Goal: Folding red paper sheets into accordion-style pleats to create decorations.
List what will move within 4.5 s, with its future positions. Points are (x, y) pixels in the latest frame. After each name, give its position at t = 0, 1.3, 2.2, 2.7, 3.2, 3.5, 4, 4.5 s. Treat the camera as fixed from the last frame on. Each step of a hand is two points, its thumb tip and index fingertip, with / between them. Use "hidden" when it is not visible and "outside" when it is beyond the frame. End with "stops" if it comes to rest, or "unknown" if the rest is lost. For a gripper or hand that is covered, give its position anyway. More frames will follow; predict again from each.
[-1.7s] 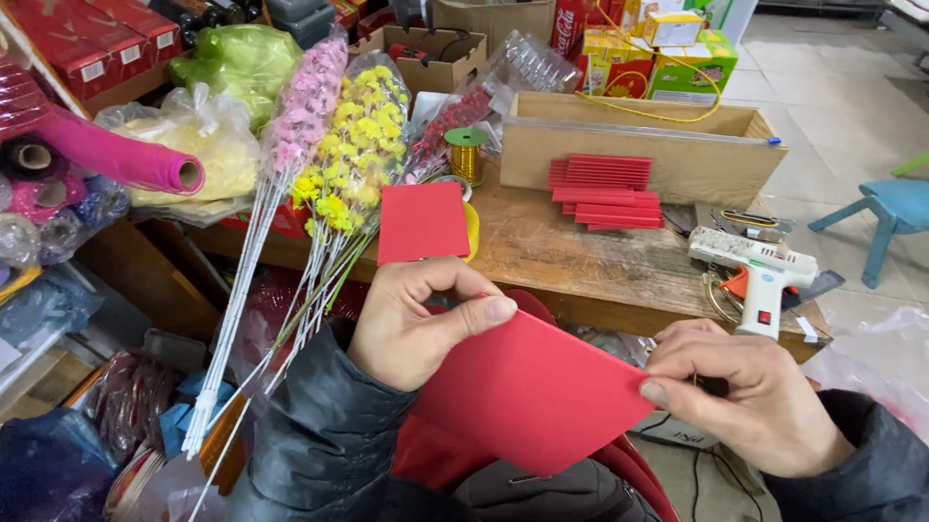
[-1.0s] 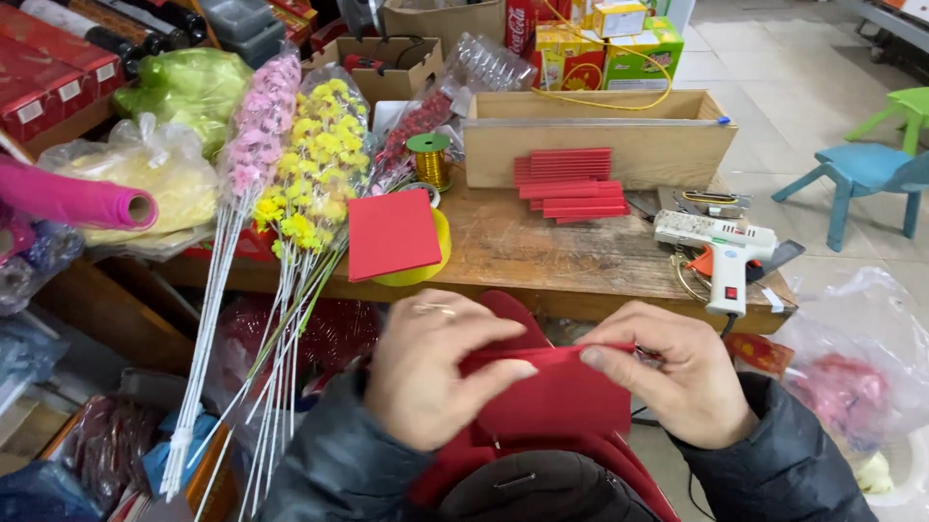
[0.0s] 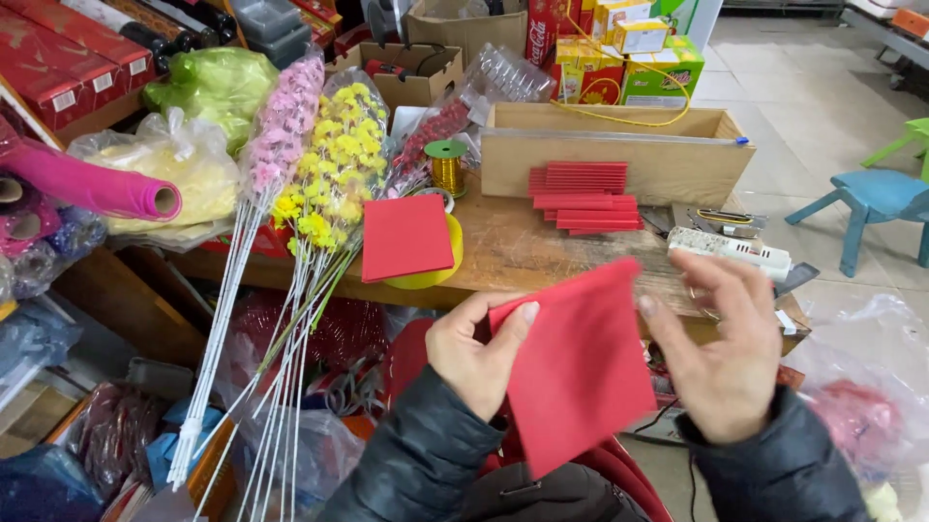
red paper sheet with pleated edge: (576, 365) (569, 427) (550, 394) (582, 400) (590, 406) (595, 400) (598, 380) (599, 372)
left hand: (535, 311)/(531, 302) (528, 344)/(528, 333) (530, 354)/(533, 327) (570, 370)/(569, 336) (573, 373)/(571, 343) (575, 371)/(574, 348) (579, 368)/(576, 365) (585, 378)/(582, 380)
right hand: (641, 308)/(662, 266) (615, 343)/(616, 328) (611, 328)/(600, 307) (606, 366)/(609, 315) (619, 365)/(626, 335) (617, 363)/(626, 343) (620, 366)/(629, 355) (602, 379)/(604, 373)

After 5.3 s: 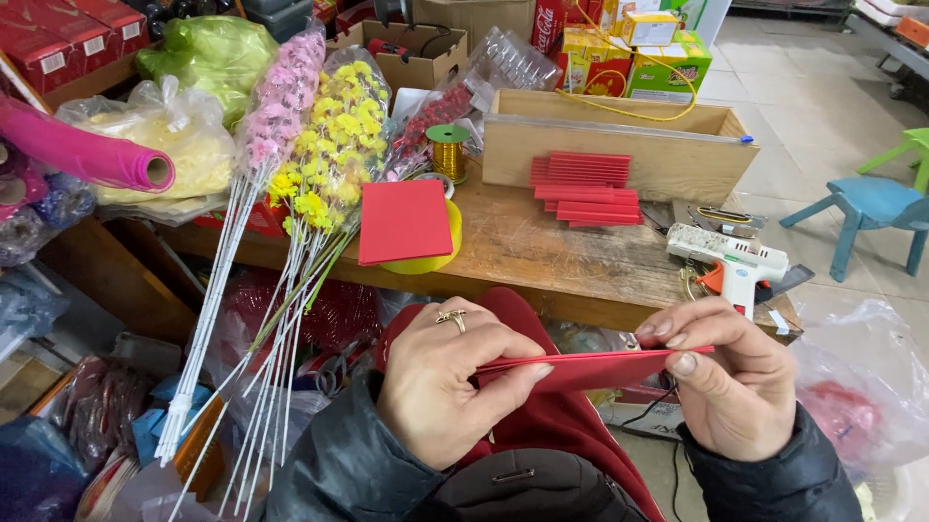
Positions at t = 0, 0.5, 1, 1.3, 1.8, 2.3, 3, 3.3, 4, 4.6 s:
red paper sheet with pleated edge: (592, 370) (572, 371) (546, 397) (540, 390) (537, 395) (522, 406) (528, 380) (539, 408) (566, 375) (579, 389)
left hand: (541, 362)/(536, 360) (536, 361)/(525, 350) (543, 355)/(540, 347) (534, 349)/(527, 343) (560, 355)/(548, 351) (535, 341)/(521, 345) (494, 306)/(490, 307) (488, 324)/(490, 325) (552, 381)/(543, 374) (564, 366)/(559, 349)
right hand: (679, 361)/(678, 348) (682, 364)/(682, 353) (572, 357)/(571, 344) (569, 360)/(566, 351) (556, 365)/(557, 365) (552, 380)/(561, 384) (587, 349)/(589, 348) (602, 361)/(602, 355) (568, 379)/(569, 375) (575, 352)/(574, 339)

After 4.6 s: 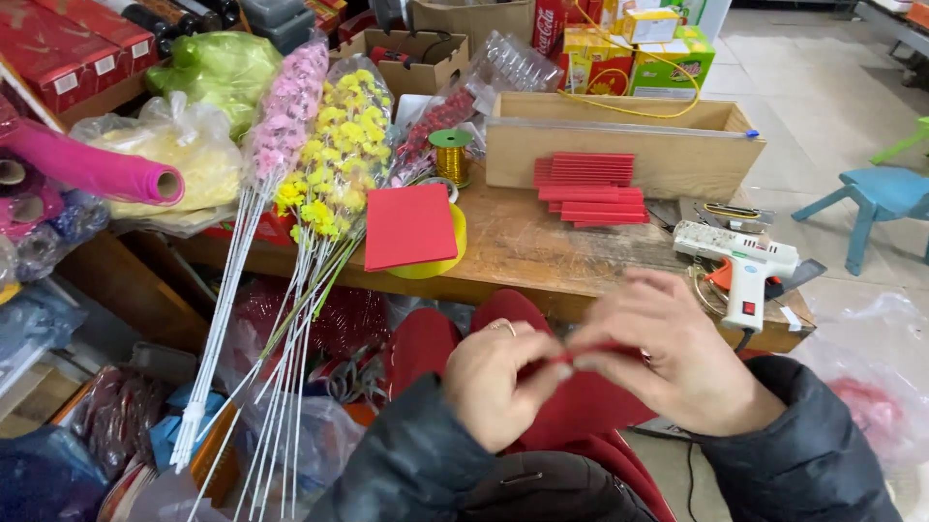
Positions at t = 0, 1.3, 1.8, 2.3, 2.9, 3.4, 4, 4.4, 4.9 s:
red paper sheet with pleated edge: (584, 391) (564, 407) (571, 422) (564, 395) (592, 356) (604, 366) (601, 368) (602, 371) (605, 375)
left hand: (569, 368)/(563, 352) (528, 346)/(517, 314) (526, 342)/(522, 330) (533, 365)/(528, 347) (572, 364)/(570, 337) (588, 364)/(588, 346) (590, 368)/(591, 360) (589, 367)/(592, 367) (589, 372)/(593, 378)
right hand: (579, 355)/(577, 342) (608, 340)/(612, 324) (603, 341)/(607, 330) (606, 341)/(608, 333) (619, 360)/(620, 322) (622, 369)/(625, 349) (624, 375)/(626, 361) (626, 377)/(628, 366) (606, 385)/(610, 373)

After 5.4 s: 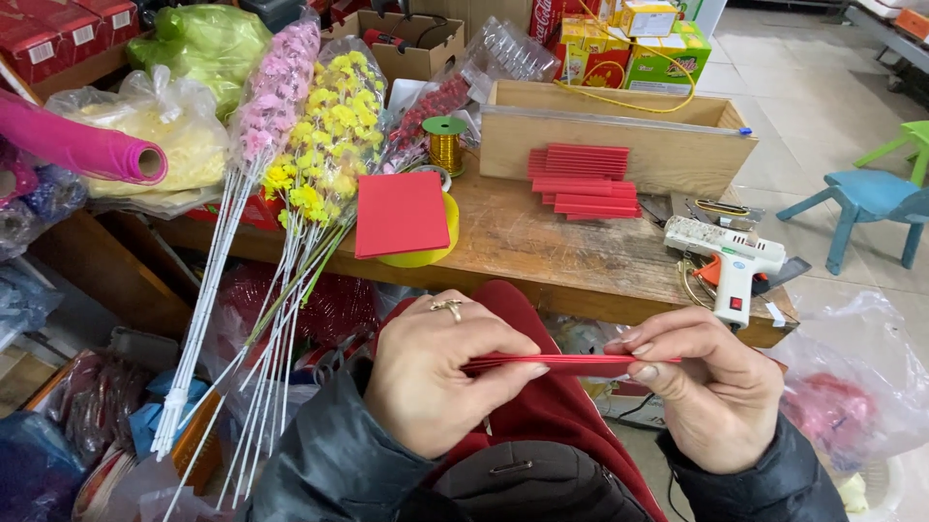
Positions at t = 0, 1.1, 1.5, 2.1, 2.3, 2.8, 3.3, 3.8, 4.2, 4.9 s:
red paper sheet with pleated edge: (572, 364) (552, 370) (556, 365) (557, 366) (559, 366) (562, 374) (567, 374) (553, 372) (523, 372) (584, 364)
left hand: (543, 359)/(536, 357) (541, 362)/(529, 347) (551, 379)/(542, 343) (553, 373)/(543, 357) (553, 375)/(547, 360) (566, 381)/(559, 372) (555, 374)/(547, 367) (557, 366)/(547, 371) (466, 331)/(460, 325) (494, 356)/(478, 298)
right hand: (637, 367)/(644, 358) (591, 359)/(592, 350) (586, 363)/(581, 356) (575, 377)/(573, 368) (572, 379)/(567, 367) (571, 383)/(569, 373) (559, 380)/(562, 365) (545, 379)/(555, 379) (603, 396)/(615, 392) (615, 341)/(619, 320)

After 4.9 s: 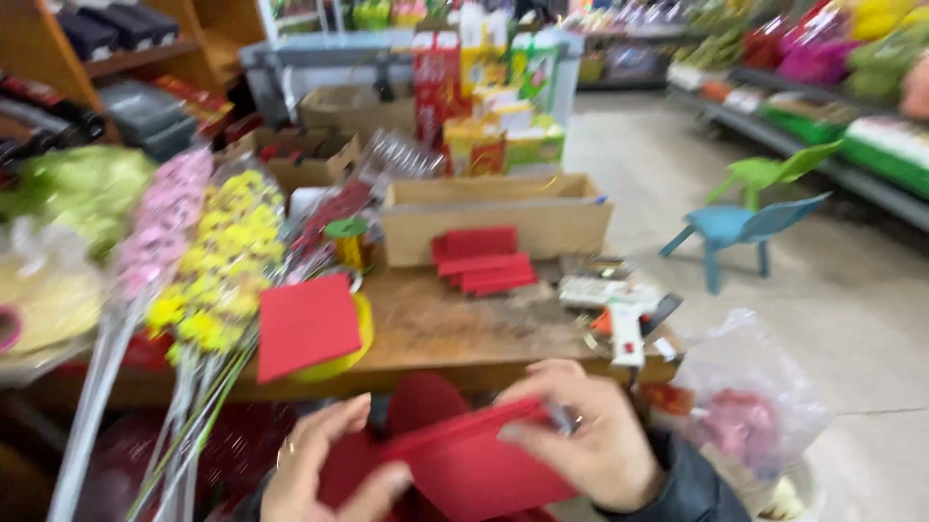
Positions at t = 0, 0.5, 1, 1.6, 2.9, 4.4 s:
red paper sheet with pleated edge: (479, 461) (374, 409) (242, 366) (469, 346) (493, 391) (478, 387)
left hand: (401, 470)/(376, 413) (326, 448)/(324, 436) (235, 435)/(197, 405) (449, 413)/(439, 386) (460, 506)/(459, 462) (459, 483)/(454, 460)
right hand: (502, 430)/(503, 409) (524, 399)/(526, 364) (574, 497)/(566, 471) (515, 430)/(512, 413) (529, 492)/(543, 447) (542, 483)/(543, 433)

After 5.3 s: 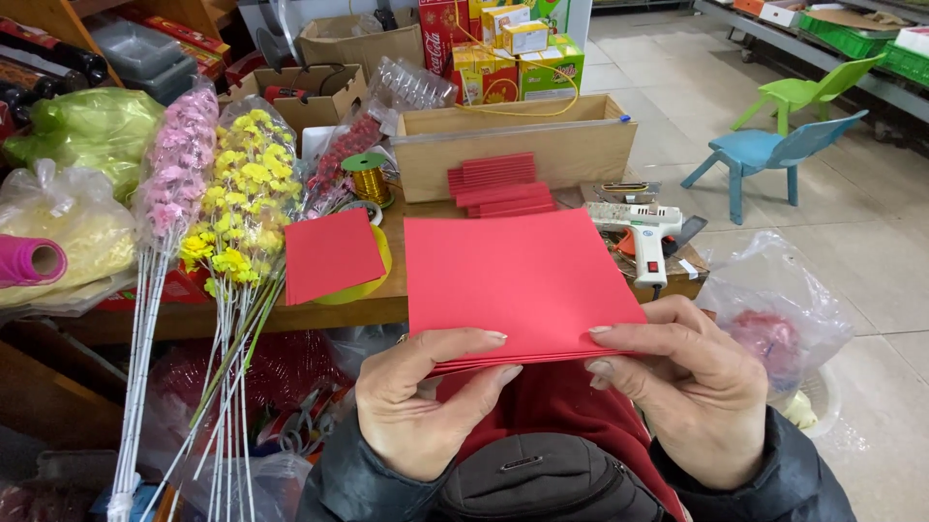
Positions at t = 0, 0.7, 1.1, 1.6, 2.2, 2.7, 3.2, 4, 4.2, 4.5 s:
red paper sheet with pleated edge: (520, 290) (534, 304) (574, 342) (572, 353) (567, 359) (523, 365) (535, 364) (545, 376) stops
left hand: (513, 371)/(495, 340) (541, 367)/(498, 292) (553, 341)/(546, 340) (552, 352)/(545, 351) (560, 356)/(544, 353) (546, 374)/(531, 365) (536, 377)/(526, 362) (544, 385)/(538, 377) stops
right hand: (595, 370)/(599, 334) (599, 342)/(605, 322) (594, 353)/(599, 327) (593, 365)/(597, 346) (575, 369)/(578, 347) (559, 366)/(556, 349) (559, 372)/(559, 360) (563, 384)/(561, 371) (560, 387)/(556, 371) (560, 386)/(555, 379)

